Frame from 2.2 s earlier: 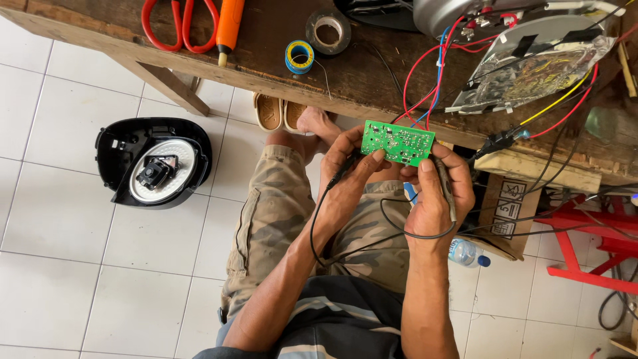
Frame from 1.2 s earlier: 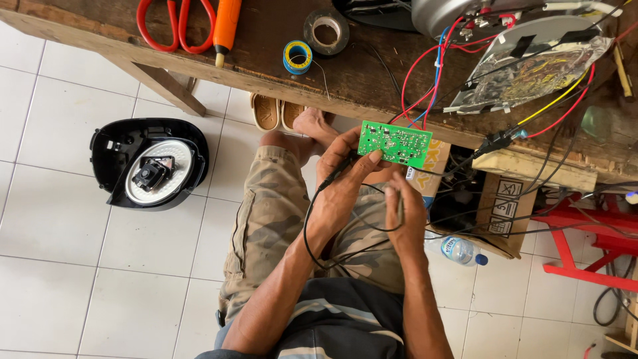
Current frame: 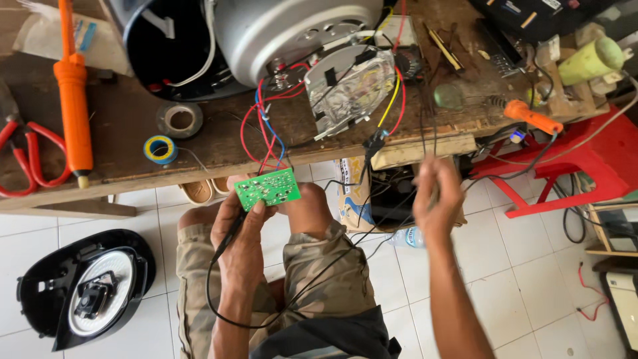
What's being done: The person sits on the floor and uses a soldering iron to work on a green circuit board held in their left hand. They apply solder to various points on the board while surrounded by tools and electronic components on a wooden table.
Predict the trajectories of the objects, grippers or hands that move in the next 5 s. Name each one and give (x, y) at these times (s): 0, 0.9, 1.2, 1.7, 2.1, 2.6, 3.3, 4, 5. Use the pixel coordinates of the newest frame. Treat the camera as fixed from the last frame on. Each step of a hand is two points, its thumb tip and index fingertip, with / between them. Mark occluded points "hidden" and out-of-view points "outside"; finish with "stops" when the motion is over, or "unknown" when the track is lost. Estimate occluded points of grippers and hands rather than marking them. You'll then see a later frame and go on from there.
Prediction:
round magnifying lens: (454, 96) (461, 94) (446, 142) (272, 219) (272, 227) (271, 227) stops
gray test probe with cable: (434, 189) (473, 190) (490, 190) (335, 249) (338, 265) stops
left hand: (261, 204)/(248, 186) (251, 205)/(237, 177) (256, 207)/(246, 179) (258, 203)/(243, 181) (258, 205)/(241, 182) (259, 203)/(242, 183) stops
right hand: (425, 167)/(422, 164) (460, 98)/(466, 97) (441, 154)/(449, 146) (283, 233)/(277, 222) (283, 249)/(275, 231) (283, 246)/(276, 230) (285, 247)/(279, 236) (284, 248)/(280, 237) (288, 245)/(284, 233)

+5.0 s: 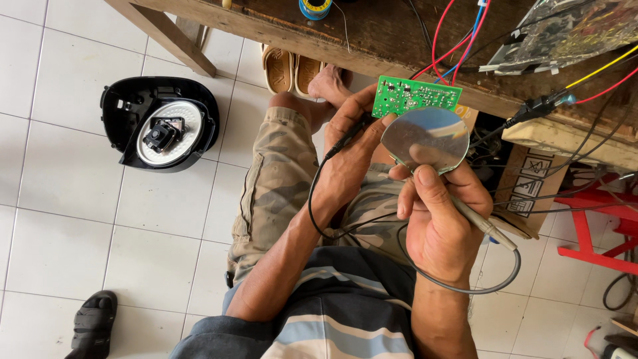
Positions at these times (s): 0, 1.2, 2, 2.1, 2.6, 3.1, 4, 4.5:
round magnifying lens: (426, 141) (442, 141) (446, 152) (447, 152) (455, 149) (452, 149) (440, 146) (436, 157)
gray test probe with cable: (478, 219) (492, 225) (499, 240) (499, 240) (505, 239) (503, 238) (492, 234) (488, 241)
right hand: (426, 172)/(420, 157) (440, 174)/(434, 158) (446, 184)/(438, 168) (446, 185)/(437, 171) (452, 183)/(444, 165) (451, 183)/(443, 162) (439, 180)/(431, 164) (436, 187)/(429, 168)

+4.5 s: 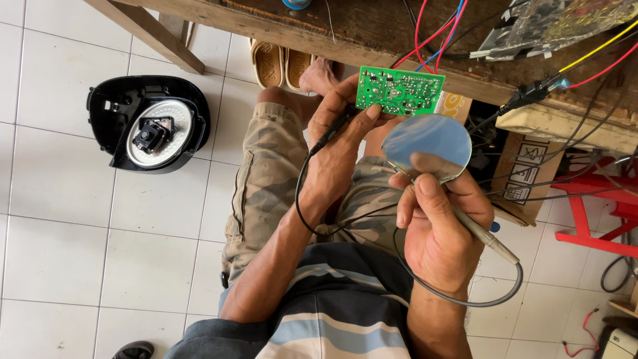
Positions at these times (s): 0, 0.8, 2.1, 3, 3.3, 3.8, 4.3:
gray test probe with cable: (481, 233) (481, 235) (479, 234) (476, 223) stops
black test probe with cable: (333, 129) (335, 128) (342, 124) (342, 117) (343, 118) (341, 119) (338, 124)
left hand: (379, 107)/(374, 77) (379, 108)/(372, 77) (384, 108)/(374, 78) (381, 101)/(369, 73) (380, 100)/(369, 76) (379, 102)/(367, 75) (386, 98)/(368, 53)

